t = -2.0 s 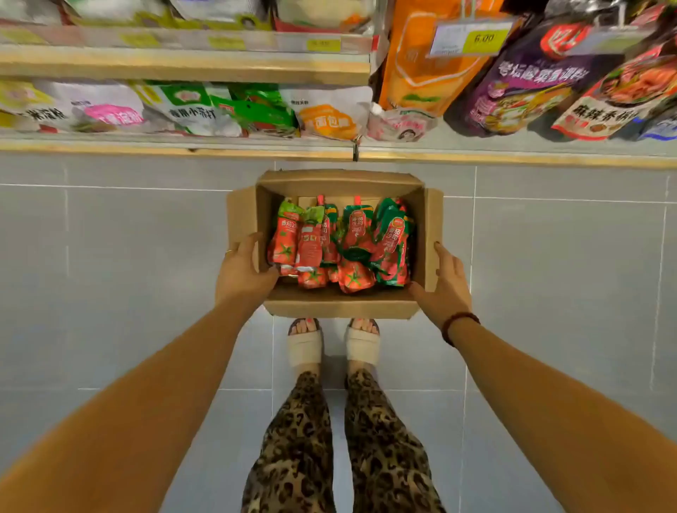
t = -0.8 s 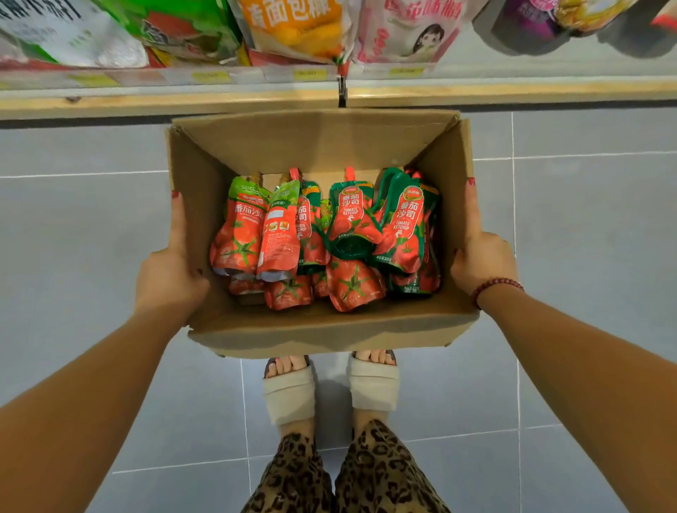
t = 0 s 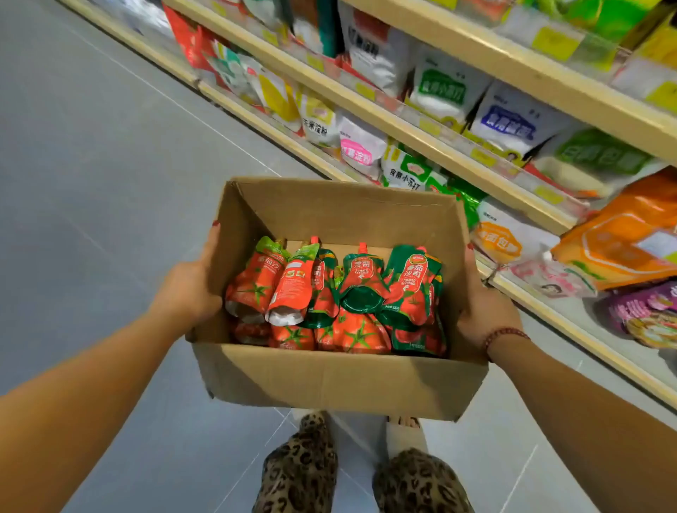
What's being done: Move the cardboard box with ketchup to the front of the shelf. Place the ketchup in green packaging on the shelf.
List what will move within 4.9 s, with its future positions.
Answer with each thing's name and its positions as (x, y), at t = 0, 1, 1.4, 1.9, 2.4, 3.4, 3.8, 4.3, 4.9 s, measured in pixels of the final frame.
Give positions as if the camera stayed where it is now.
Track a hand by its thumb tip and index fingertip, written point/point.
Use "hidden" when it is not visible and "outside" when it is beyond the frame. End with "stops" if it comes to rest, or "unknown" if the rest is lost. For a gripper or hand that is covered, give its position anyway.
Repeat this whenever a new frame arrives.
open cardboard box: (338, 296) (20, 109) outside outside outside (25, 12) (86, 59) stops
green ketchup pouch: (408, 290) (117, 78) (50, 4) outside outside (80, 41) (128, 83) (134, 89) (138, 94)
green ketchup pouch: (362, 281) outside outside outside outside outside (77, 38) (87, 44) (71, 43)
green ketchup pouch: (398, 262) (15, 5) outside outside outside hidden hidden hidden hidden
green ketchup pouch: (419, 338) (134, 79) outside outside outside (43, 41) (97, 89) (105, 96) (108, 100)
green ketchup pouch: (325, 288) (59, 160) (9, 89) outside outside (59, 41) (110, 79) (116, 81) (123, 75)
left hand: (214, 293)/(214, 219) outside outside outside outside outside (36, 31)/outside (46, 44)/(51, 13) (89, 62)/(108, 52)
right hand: (461, 313)/(474, 243) (120, 13)/outside outside outside outside (57, 30)/outside (106, 79)/(127, 71) (111, 95)/(119, 65) (112, 76)/(131, 56)

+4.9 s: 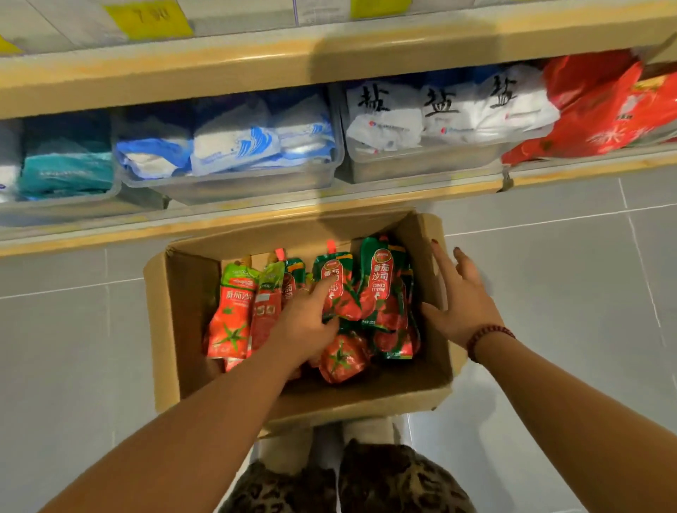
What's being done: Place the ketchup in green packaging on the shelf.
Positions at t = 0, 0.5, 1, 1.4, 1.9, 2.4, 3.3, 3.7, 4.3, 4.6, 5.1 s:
green ketchup pouch: (380, 283) (380, 283) (382, 288) (384, 292) (384, 263) (357, 104) outside outside outside outside outside
left hand: (338, 319)/(336, 270) (378, 311)/(381, 255) (386, 322)/(389, 261) (377, 312)/(389, 262) (376, 290)/(385, 240) (343, 167)/outside outside outside outside outside (294, 5)/outside
right hand: (419, 302)/(436, 239) (417, 284)/(435, 237) (414, 284)/(430, 233) (409, 284)/(430, 233) (419, 260)/(430, 222) (353, 198)/(417, 1) outside outside outside outside outside

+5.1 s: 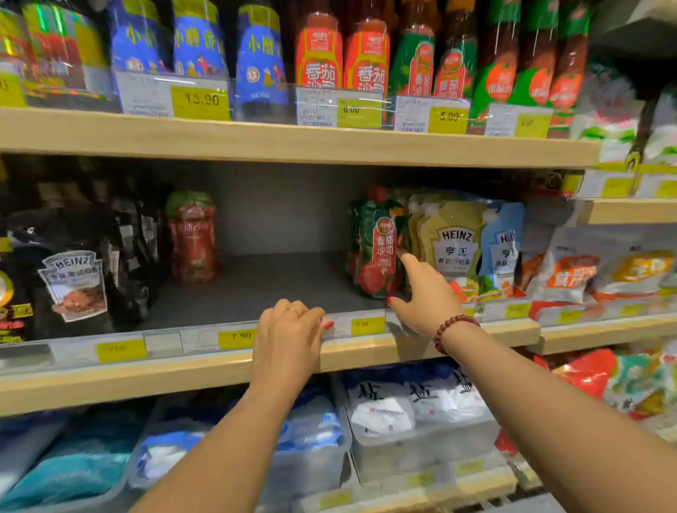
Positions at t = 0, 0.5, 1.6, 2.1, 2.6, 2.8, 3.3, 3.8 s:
green ketchup pouch: outside outside outside outside (370, 431) (356, 363) (396, 239) (389, 261)
left hand: (322, 330)/(318, 326) (329, 488)/(333, 460) outside outside (382, 436)/(368, 345) (359, 361)/(361, 306) (337, 299)/(329, 315) (335, 299)/(325, 313)
right hand: (389, 297)/(397, 260) outside/(436, 472) outside/(450, 499) outside/(437, 496) (368, 463)/(387, 331) (350, 404)/(374, 292) (385, 272)/(422, 203) (392, 293)/(402, 243)

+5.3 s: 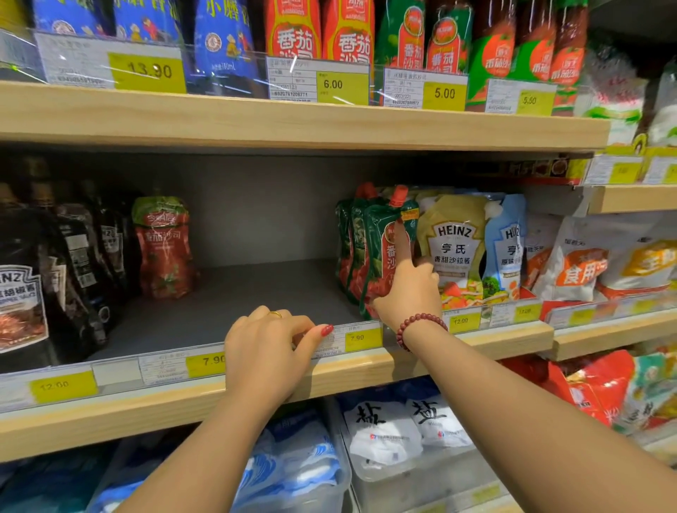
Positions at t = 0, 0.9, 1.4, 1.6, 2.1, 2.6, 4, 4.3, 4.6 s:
green ketchup pouch: outside outside outside outside outside outside (325, 235) (316, 263) (321, 264)
left hand: (328, 318)/(315, 330) outside outside outside outside outside (270, 328)/(273, 333) stops
right hand: (379, 297)/(399, 266) outside outside outside outside outside (301, 292)/(329, 211) (309, 314)/(324, 259) (319, 298)/(330, 238)

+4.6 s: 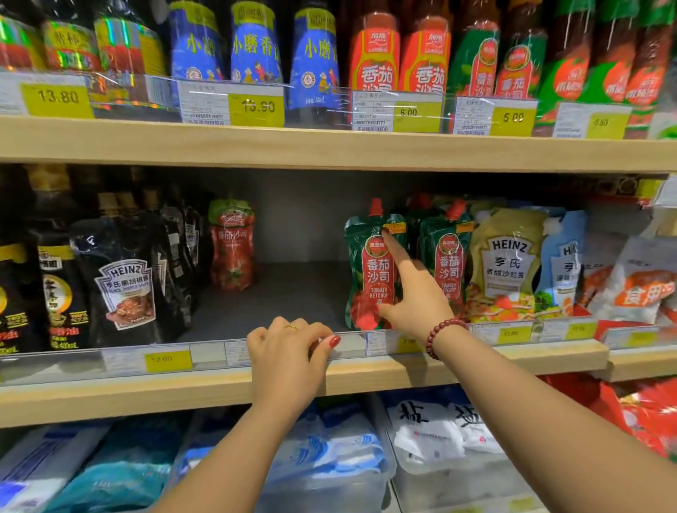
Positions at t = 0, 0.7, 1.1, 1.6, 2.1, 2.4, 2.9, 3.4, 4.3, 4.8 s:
green ketchup pouch: (376, 270) (369, 262) (366, 260) (355, 251) stops
green ketchup pouch: outside outside outside outside outside outside outside outside (512, 506) (444, 292)
left hand: (333, 329)/(332, 332) (334, 340)/(332, 342) (336, 352)/(333, 349) (335, 334)/(335, 336) outside/(432, 507) outside outside outside (444, 401)/(459, 360) (340, 323)/(334, 313)
right hand: (375, 302)/(387, 247) (371, 289)/(374, 221) (361, 285)/(373, 220) (386, 302)/(410, 249) outside/(494, 506) outside outside outside (442, 506)/(458, 377) (405, 331)/(439, 241)

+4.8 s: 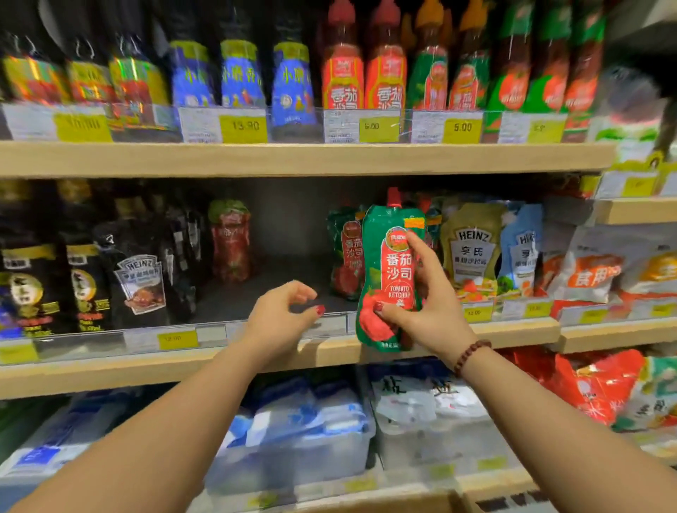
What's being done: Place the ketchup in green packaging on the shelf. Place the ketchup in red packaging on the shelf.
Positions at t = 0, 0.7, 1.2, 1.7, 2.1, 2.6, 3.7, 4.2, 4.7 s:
green ketchup pouch: (391, 275) (363, 260) (365, 259) (355, 254) (358, 254) (357, 256) (360, 264) stops
left hand: (323, 306)/(318, 298) (326, 322)/(311, 328) (326, 325)/(310, 332) (324, 329)/(311, 332) (324, 329)/(311, 332) (324, 327)/(311, 331) outside outside outside
right hand: (373, 310)/(399, 235) (351, 287)/(371, 246) (365, 298)/(378, 228) (369, 288)/(362, 225) (365, 287)/(366, 225) (365, 289)/(371, 229) outside outside outside

